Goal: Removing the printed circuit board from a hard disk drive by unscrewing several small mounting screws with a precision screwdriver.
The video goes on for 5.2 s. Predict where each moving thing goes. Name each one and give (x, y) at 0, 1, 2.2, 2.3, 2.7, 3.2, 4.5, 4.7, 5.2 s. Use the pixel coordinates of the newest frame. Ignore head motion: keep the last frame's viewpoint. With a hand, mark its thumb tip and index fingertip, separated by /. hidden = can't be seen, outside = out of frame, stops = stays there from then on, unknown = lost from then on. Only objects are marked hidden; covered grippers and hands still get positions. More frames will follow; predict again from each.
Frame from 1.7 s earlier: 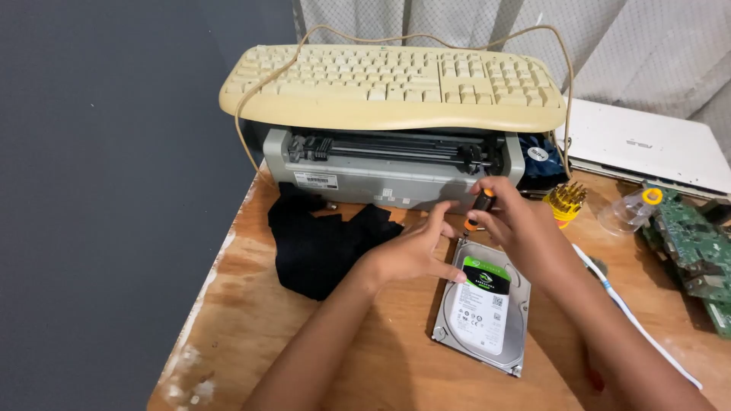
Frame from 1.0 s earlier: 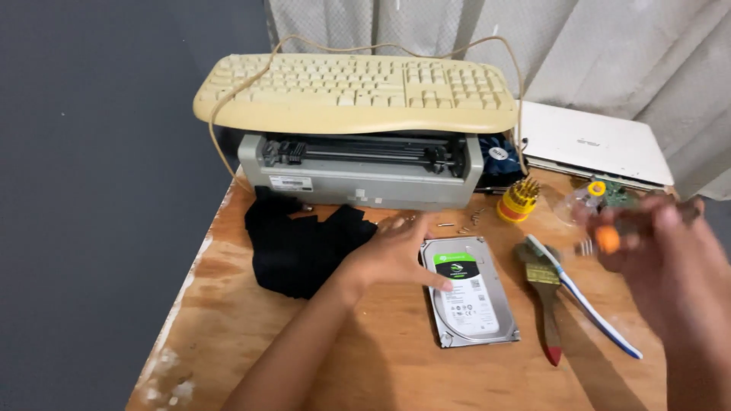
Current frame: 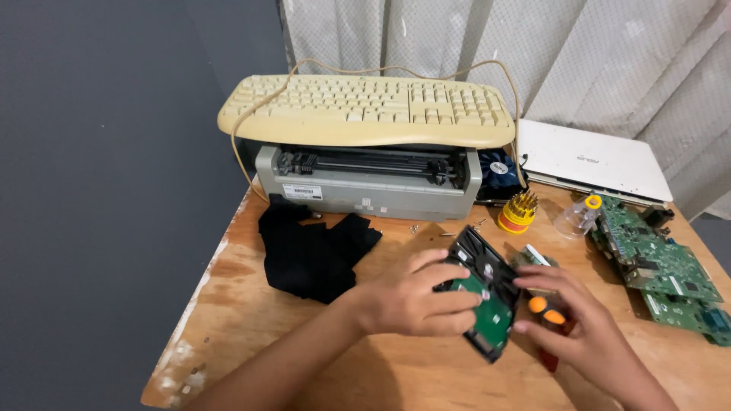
hard disk drive: (481, 293) (466, 284) (463, 294) stops
orange and black screwdriver: (548, 316) (533, 281) (520, 297) (525, 296) (523, 294) (523, 298) (521, 298) (521, 297) (496, 255)
left hand: (472, 310)/(468, 318) (412, 269)/(417, 248) (413, 269)/(417, 250) (395, 252)/(387, 220) (340, 238)/(341, 217) (312, 237)/(322, 232) (384, 221)/(401, 235) (389, 220)/(404, 232) (459, 244)/(469, 246)
right hand: (519, 329)/(513, 284) (504, 286)/(500, 265) (504, 303)/(510, 280) (507, 301)/(510, 276) (506, 300)/(509, 275) (505, 304)/(506, 277) (504, 309)/(505, 279) (504, 310)/(506, 277) (469, 258)/(466, 240)

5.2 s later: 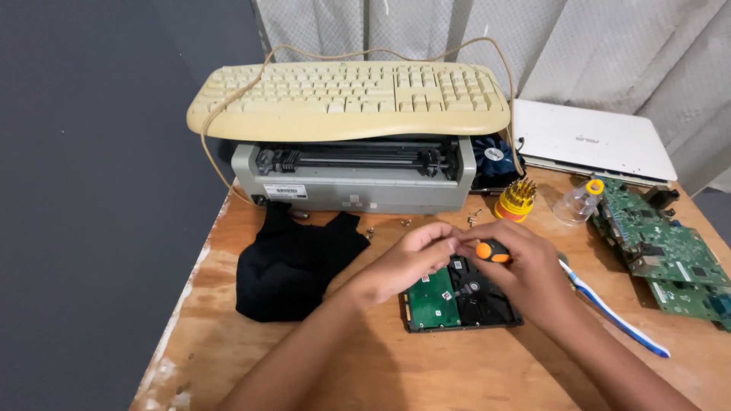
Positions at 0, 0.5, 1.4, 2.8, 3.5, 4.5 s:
orange and black screwdriver: (495, 252) (473, 250) (468, 254) (480, 241) (461, 233) (456, 235)
small silver screw: (458, 241) (450, 259) (445, 262) hidden hidden hidden
left hand: (454, 242)/(465, 243) (416, 230)/(417, 221) (424, 260)/(427, 250) (434, 270)/(441, 263) (434, 271)/(438, 264) (456, 259)/(445, 213)
right hand: (465, 256)/(461, 238) (451, 262)/(449, 250) (451, 268)/(449, 263) (464, 244)/(470, 241) (465, 242)/(463, 207) (468, 233)/(463, 207)

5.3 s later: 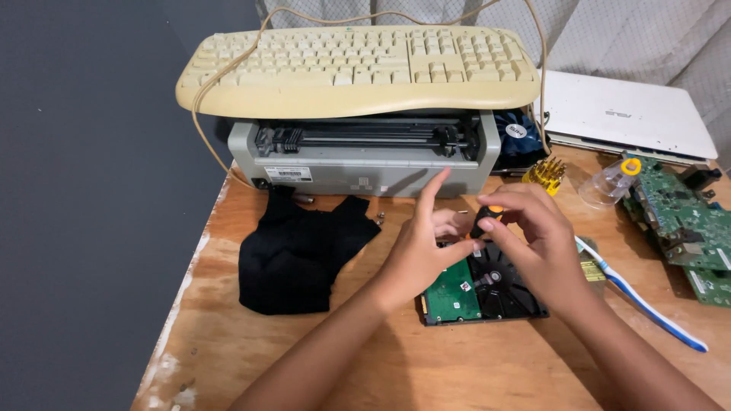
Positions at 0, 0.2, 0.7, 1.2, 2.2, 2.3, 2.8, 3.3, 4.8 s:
left hand: (481, 247)/(448, 171) (489, 253)/(449, 173) (482, 250)/(448, 171) (482, 250)/(453, 169) (491, 248)/(463, 180) (486, 248)/(466, 177) (490, 247)/(468, 181) (489, 245)/(474, 179) (486, 246)/(459, 183)
right hand: (487, 219)/(485, 193) (490, 223)/(477, 191) (481, 227)/(486, 192) (482, 233)/(499, 196) (483, 236)/(481, 206) (479, 235)/(491, 207) (480, 240)/(481, 204) (492, 230)/(481, 194) (482, 235)/(498, 204)

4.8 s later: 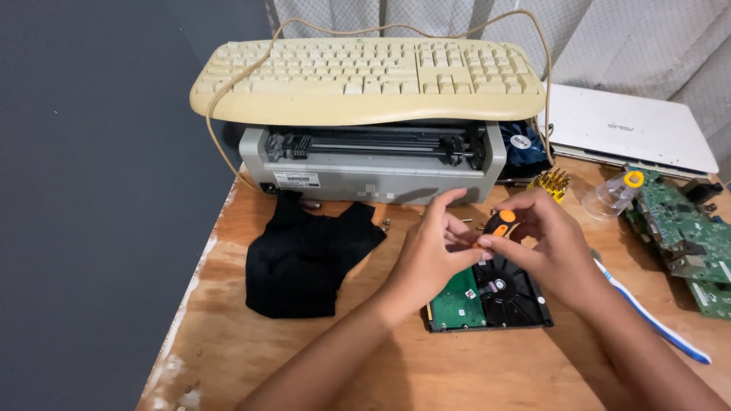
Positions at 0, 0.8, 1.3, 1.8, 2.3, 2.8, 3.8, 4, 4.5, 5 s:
orange and black screwdriver: (495, 231) (491, 237) (483, 233) (491, 236) (493, 235) (495, 238) (495, 228) (516, 217) (498, 234) (491, 237)
left hand: (492, 254)/(465, 191) (488, 257)/(465, 195) (482, 254)/(468, 201) (476, 260)/(477, 217) (465, 289)/(474, 239) (470, 284)/(478, 234) (475, 290)/(473, 239) (469, 286)/(479, 236) (470, 283)/(472, 243) (471, 287)/(468, 219)
right hand: (487, 243)/(503, 213) (507, 235)/(479, 207) (493, 239)/(487, 198) (485, 243)/(502, 206) (493, 244)/(482, 202) (495, 248)/(492, 232) (483, 229)/(494, 202) (505, 223)/(518, 194) (491, 244)/(493, 202) (493, 248)/(482, 216)

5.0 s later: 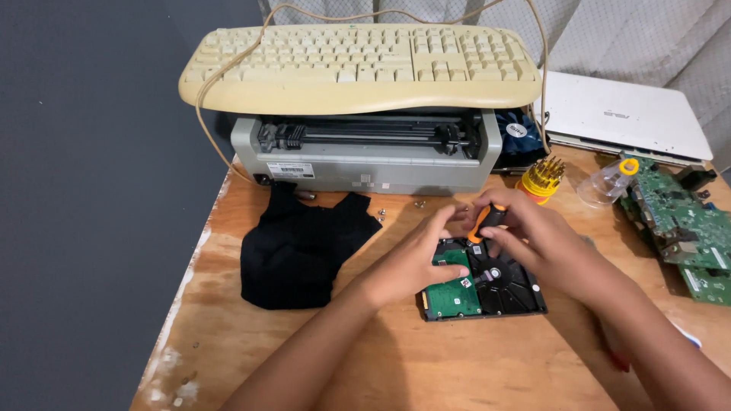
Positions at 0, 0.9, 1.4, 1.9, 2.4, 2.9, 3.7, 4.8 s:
orange and black screwdriver: (485, 224) (518, 212) (639, 222) (588, 241) (561, 251) stops
left hand: (466, 274)/(463, 206) (466, 275)/(464, 204) (424, 206)/(434, 222) (452, 220)/(452, 224) (428, 260)/(427, 262) (430, 259)/(430, 263) (420, 265)/(429, 266) (422, 265)/(428, 263)
right hand: (488, 235)/(477, 203) (499, 209)/(526, 185) (627, 220)/(661, 203) (582, 243)/(599, 223) (556, 256)/(570, 235) stops

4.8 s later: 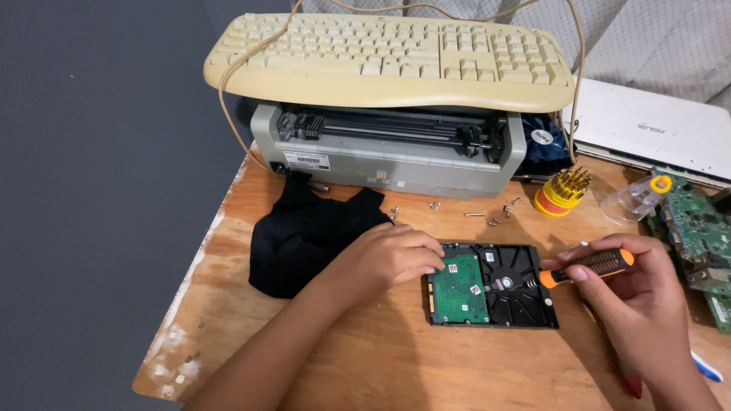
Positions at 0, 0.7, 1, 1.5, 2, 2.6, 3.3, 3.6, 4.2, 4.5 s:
orange and black screwdriver: (584, 268) (512, 252) (473, 236) (473, 236) (466, 245) (445, 233) stops
left hand: (431, 268)/(439, 267) (429, 269)/(440, 253) (430, 269)/(438, 255) (432, 268)/(436, 257) (435, 252)/(442, 241) (454, 260)/(444, 224) (456, 258)/(436, 199) (455, 259)/(433, 199) (446, 256)/(432, 212) (451, 259)/(434, 215)
right hand: (576, 274)/(595, 253) (505, 269)/(529, 229) (459, 241)/(492, 205) (456, 240)/(490, 208) (455, 243)/(458, 224) (442, 242)/(442, 218) (450, 237)/(434, 219) (450, 230)/(457, 214) (464, 228)/(442, 205) (460, 238)/(431, 215)

